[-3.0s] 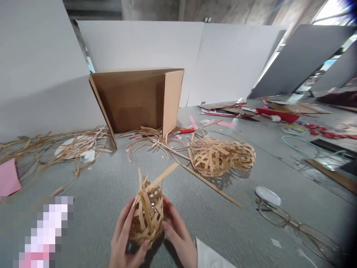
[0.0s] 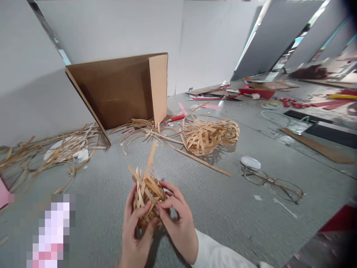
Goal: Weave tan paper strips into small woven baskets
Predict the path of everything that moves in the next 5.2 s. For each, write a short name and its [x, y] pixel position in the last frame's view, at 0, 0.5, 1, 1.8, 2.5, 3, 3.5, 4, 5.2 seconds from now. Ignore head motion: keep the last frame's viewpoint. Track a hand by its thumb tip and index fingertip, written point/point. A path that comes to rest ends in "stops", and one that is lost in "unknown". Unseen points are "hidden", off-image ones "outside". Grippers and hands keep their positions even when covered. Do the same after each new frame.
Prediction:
small woven paper basket: [148, 202] [148, 204] [148, 206] [150, 205] [152, 205] [150, 209] [149, 208] [150, 211] [151, 203]
left hand: [151, 216]/[151, 204] [143, 200]/[139, 190] [143, 196]/[141, 188] [145, 197]/[142, 186] [138, 192]/[140, 181] [141, 184]/[149, 178] [143, 184]/[146, 188] [144, 187]/[148, 191] [148, 217]/[138, 195]
right hand: [162, 205]/[158, 212] [159, 207]/[154, 201] [150, 189]/[148, 185] [151, 191]/[152, 184] [150, 191]/[147, 180] [147, 195]/[151, 191] [151, 191]/[151, 189] [151, 187]/[153, 188] [160, 175]/[160, 176]

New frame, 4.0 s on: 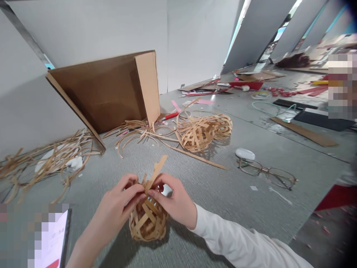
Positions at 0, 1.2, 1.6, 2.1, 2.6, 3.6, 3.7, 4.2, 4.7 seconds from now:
small woven paper basket: [148, 216] [149, 208] [150, 208] [152, 207] [150, 206] [137, 209] [139, 210] [140, 213] [143, 213]
left hand: [140, 192]/[145, 196] [148, 222]/[136, 201] [151, 222]/[138, 202] [152, 223]/[144, 204] [150, 223]/[138, 202] [130, 208]/[125, 192] [131, 198]/[132, 187] [138, 189]/[143, 183] [136, 189]/[136, 192]
right hand: [148, 191]/[150, 192] [155, 178]/[156, 178] [159, 187]/[166, 183] [154, 205]/[156, 187] [152, 205]/[154, 184] [149, 205]/[148, 199] [149, 203]/[147, 198] [142, 203]/[141, 204] [145, 198]/[142, 199]

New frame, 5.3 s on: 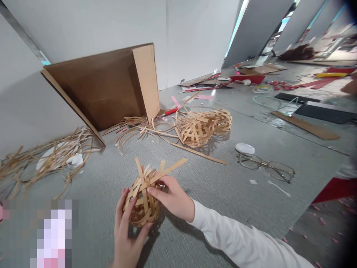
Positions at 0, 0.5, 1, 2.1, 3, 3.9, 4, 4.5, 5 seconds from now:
small woven paper basket: [143, 199] [144, 201] [144, 203] [145, 201] [145, 200] [142, 208] [138, 205] [127, 196] [136, 196]
left hand: [143, 216]/[134, 197] [139, 215]/[138, 203] [136, 216]/[138, 200] [140, 215]/[137, 197] [142, 215]/[136, 198] [129, 216]/[123, 202] [119, 210]/[120, 194] [109, 201]/[114, 192] [127, 197]/[131, 185]
right hand: [147, 188]/[142, 190] [148, 190]/[142, 192] [149, 191]/[145, 191] [147, 199]/[141, 194] [144, 192]/[143, 190] [160, 175]/[159, 169] [163, 172]/[162, 167] [163, 174]/[174, 187] [147, 215]/[142, 187]

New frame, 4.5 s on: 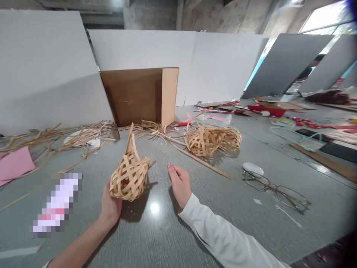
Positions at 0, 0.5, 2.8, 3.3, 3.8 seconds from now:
small woven paper basket: [129, 177] [138, 176] [135, 141] stops
left hand: [114, 175]/[120, 171] [130, 177]/[135, 170] [128, 145]/[123, 146] stops
right hand: [166, 163]/[173, 179] [145, 188]/[145, 171] [278, 85]/[270, 99] [248, 117]/[251, 114] [228, 129]/[232, 121]

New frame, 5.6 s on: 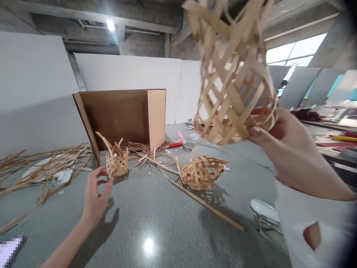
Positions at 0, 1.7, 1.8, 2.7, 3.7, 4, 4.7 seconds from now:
small woven paper basket: [117, 162] [115, 168] [116, 171] outside outside outside outside
left hand: [111, 177]/[108, 168] [114, 170]/[112, 166] [114, 173]/[113, 170] unknown

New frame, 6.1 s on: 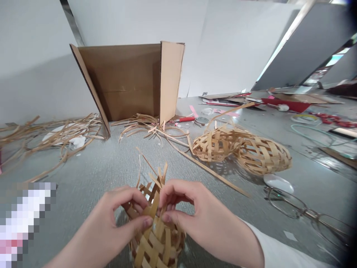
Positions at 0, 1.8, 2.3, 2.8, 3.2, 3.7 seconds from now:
small woven paper basket: [156, 232] [133, 165] [116, 138] [119, 123] stops
tall woven paper basket: [262, 155] [247, 155] [245, 150] [241, 142] [178, 163] [180, 163]
left hand: [150, 213]/[146, 213] [137, 180]/[124, 169] [125, 147]/[116, 143] [136, 141]/[127, 129] [176, 153]/[163, 137] [163, 145]/[164, 138]
right hand: [166, 215]/[160, 212] [243, 141]/[245, 133] unknown

